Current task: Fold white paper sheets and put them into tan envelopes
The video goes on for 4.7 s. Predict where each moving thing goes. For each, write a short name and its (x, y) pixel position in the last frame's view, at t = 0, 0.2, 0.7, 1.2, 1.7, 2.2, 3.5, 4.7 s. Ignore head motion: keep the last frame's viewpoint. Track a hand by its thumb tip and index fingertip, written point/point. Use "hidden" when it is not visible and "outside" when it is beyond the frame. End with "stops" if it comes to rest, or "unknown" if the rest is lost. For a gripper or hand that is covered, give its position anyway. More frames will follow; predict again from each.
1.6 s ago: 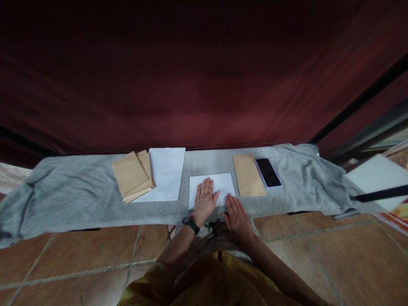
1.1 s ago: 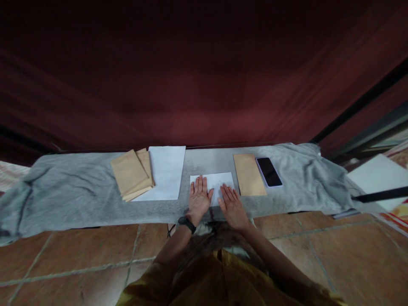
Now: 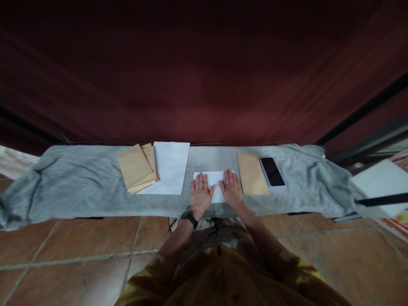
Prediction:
left hand: (213, 187)/(205, 176) (209, 187)/(201, 176) (208, 188)/(202, 177) (212, 190)/(212, 178) (207, 190)/(201, 179) (201, 196)/(195, 185) (205, 207)/(197, 192) (208, 190)/(204, 179)
right hand: (220, 183)/(226, 172) (221, 183)/(227, 173) (220, 184)/(224, 173) (216, 190)/(218, 179) (219, 190)/(224, 178) (224, 194)/(229, 182) (226, 207)/(230, 191) (222, 190)/(226, 178)

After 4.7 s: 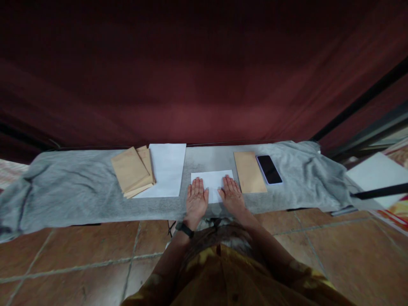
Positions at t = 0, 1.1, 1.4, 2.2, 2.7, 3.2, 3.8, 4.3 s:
left hand: (206, 191)/(202, 180) (209, 182)/(209, 172) (204, 182)/(200, 172) (209, 205)/(208, 193) (203, 203)/(204, 192) (200, 209)/(210, 192) (202, 206)/(212, 198) (199, 196)/(200, 195)
right hand: (220, 190)/(224, 178) (213, 181)/(213, 172) (216, 179)/(219, 169) (224, 173)/(224, 169) (230, 179)/(228, 180) (230, 185)/(232, 188) (231, 200)/(225, 193) (226, 188)/(225, 191)

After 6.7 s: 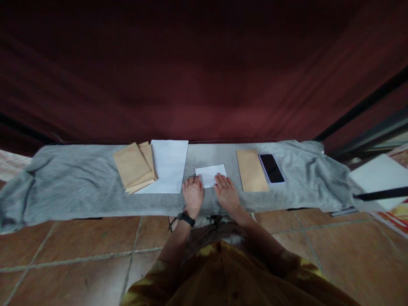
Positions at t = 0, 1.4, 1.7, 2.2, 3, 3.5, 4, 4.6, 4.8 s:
left hand: (199, 182)/(200, 178) (207, 188)/(200, 177) (223, 184)/(219, 174) (208, 179)/(204, 169) (209, 179)/(203, 169) (207, 177)/(197, 169) (211, 179)/(206, 170) stops
right hand: (215, 186)/(215, 177) (218, 189)/(222, 176) (223, 190)/(221, 178) (218, 185)/(220, 175) (214, 176)/(217, 166) (219, 177)/(223, 167) stops

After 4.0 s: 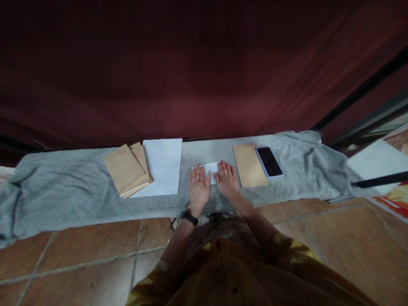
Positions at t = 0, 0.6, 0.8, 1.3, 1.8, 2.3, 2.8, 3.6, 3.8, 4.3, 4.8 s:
left hand: (208, 177)/(202, 168) (209, 176)/(202, 166) (206, 176)/(199, 166) (205, 177)/(201, 167) (206, 176)/(201, 167) (208, 176)/(201, 167) (208, 177)/(201, 167) (202, 180)/(195, 170) (214, 181)/(210, 170) (208, 183)/(200, 171) (205, 183)/(198, 172)
right hand: (216, 175)/(220, 164) (216, 175)/(219, 164) (216, 175)/(219, 164) (208, 176)/(208, 168) (213, 172)/(214, 162) (217, 170)/(220, 161) (214, 175)/(216, 163) (218, 176)/(220, 165) (218, 177)/(220, 165) (217, 176)/(220, 165) (209, 187)/(208, 176)

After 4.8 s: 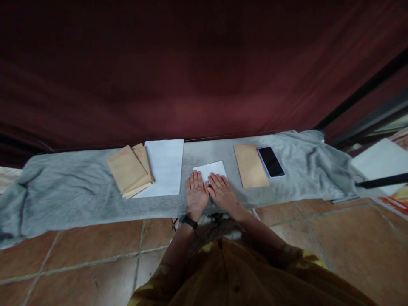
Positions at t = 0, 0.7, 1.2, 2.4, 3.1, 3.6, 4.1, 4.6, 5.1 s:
folded white paper sheet: (209, 175) (209, 174) (210, 174) (210, 175) (211, 186) (211, 179) stops
left hand: (206, 183)/(199, 172) (221, 179)/(216, 169) (208, 177)/(204, 167) (207, 187)/(209, 179) (201, 182)/(204, 181) (200, 185)/(195, 174) (207, 183)/(206, 173) (211, 184)/(211, 172) (207, 182)/(201, 171)
right hand: (210, 188)/(210, 176) (221, 187)/(220, 175) (219, 184)/(220, 173) (221, 187)/(222, 176) (225, 184)/(222, 181) (223, 176)/(223, 174) (223, 178)/(225, 171) (211, 180)/(209, 171) (217, 180)/(218, 169)

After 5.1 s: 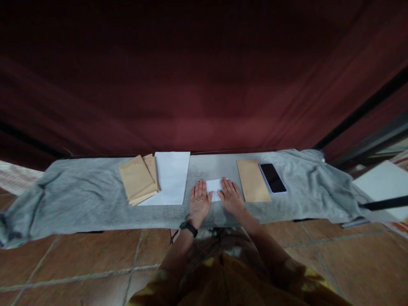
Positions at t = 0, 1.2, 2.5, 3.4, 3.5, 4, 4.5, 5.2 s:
left hand: (210, 194)/(205, 183) (215, 191)/(210, 182) (212, 193)/(205, 183) (203, 197)/(197, 186) (206, 198)/(201, 187) (223, 208)/(219, 194) (212, 205)/(204, 193) (224, 193)/(219, 181)
right hand: (219, 193)/(221, 181) (222, 191)/(223, 181) (225, 196)/(228, 185) (224, 207)/(226, 193) stops

